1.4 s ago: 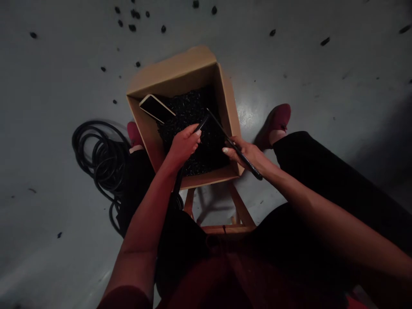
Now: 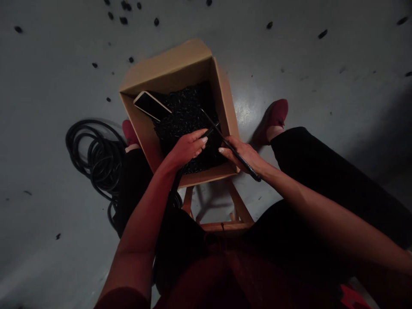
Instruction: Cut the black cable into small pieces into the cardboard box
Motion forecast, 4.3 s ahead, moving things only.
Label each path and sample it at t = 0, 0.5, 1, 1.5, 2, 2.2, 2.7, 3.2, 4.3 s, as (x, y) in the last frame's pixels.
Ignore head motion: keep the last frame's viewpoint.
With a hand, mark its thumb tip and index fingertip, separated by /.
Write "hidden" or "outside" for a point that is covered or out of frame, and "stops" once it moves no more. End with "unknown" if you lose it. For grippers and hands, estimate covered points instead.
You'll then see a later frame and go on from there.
large black scissors: (229, 145) (226, 144) (226, 147) (225, 149) (233, 138) (236, 132) (239, 129) (244, 126) (228, 141)
long black cable: (185, 166) (183, 168) (182, 169) (182, 170) (186, 168) (187, 169) (193, 176) (196, 179) (182, 166)
left hand: (206, 140)/(212, 131) (206, 135)/(206, 145) (204, 140)/(202, 150) (203, 141)/(200, 152) (207, 140)/(211, 141) (211, 142)/(216, 133) (222, 155)/(227, 152) (222, 158)/(225, 144) (200, 130)/(203, 122)
right hand: (218, 149)/(222, 149) (219, 150)/(222, 148) (218, 152)/(224, 152) (219, 154)/(226, 154) (224, 142)/(228, 145) (225, 140)/(229, 137) (226, 145)/(231, 132) (231, 139)/(236, 128) (217, 153)/(221, 141)

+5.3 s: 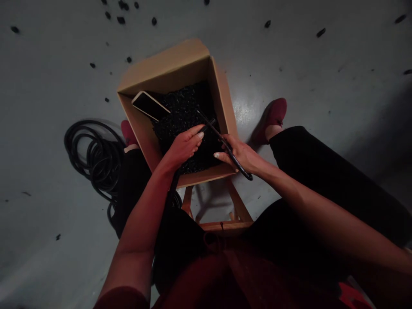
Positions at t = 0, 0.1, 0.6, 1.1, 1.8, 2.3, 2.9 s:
right hand: (214, 155)/(217, 141) (214, 156)/(217, 142) (215, 157)/(215, 145) (217, 150)/(220, 148) (219, 151)/(224, 151) (219, 151)/(225, 152) (221, 145)/(226, 146)

